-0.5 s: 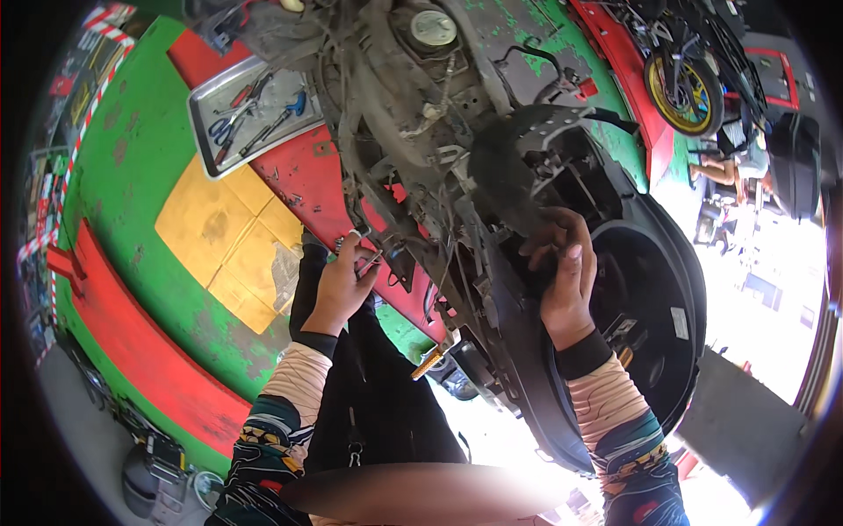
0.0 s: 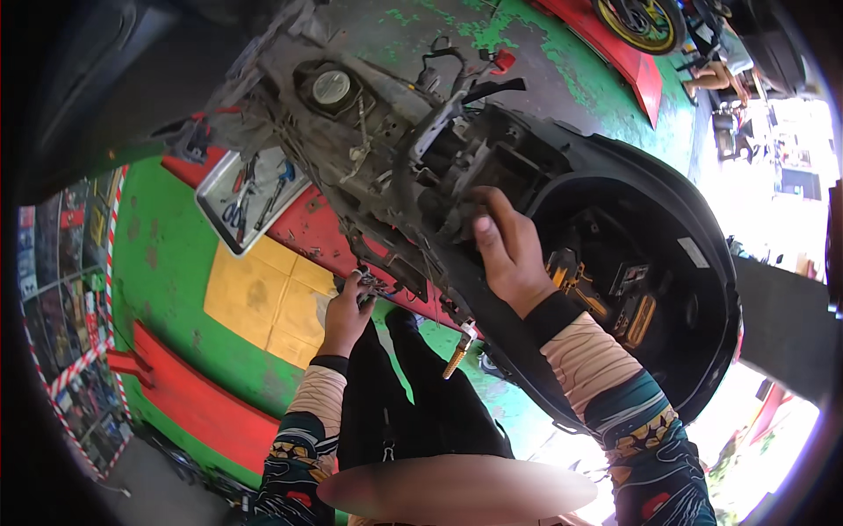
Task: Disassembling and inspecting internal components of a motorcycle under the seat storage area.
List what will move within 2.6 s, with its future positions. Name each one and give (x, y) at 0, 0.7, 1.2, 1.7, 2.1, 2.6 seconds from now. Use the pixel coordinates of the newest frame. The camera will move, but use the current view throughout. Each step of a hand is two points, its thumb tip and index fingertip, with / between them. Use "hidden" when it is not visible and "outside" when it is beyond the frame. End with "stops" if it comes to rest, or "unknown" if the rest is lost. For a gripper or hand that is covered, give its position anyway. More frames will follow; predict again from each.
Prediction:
small metal socket tool: (365, 284) (284, 307) (254, 315) (251, 247) (236, 243) (252, 197)
left hand: (374, 298)/(362, 271) (303, 319)/(287, 298) (266, 325)/(255, 306) (261, 256)/(255, 235) (248, 253)/(243, 232) (260, 204)/(269, 204)
right hand: (480, 216)/(474, 198) (461, 197)/(457, 189) (555, 327)/(545, 317) (539, 344)/(548, 337) (525, 342)/(538, 335) (471, 323)/(488, 311)

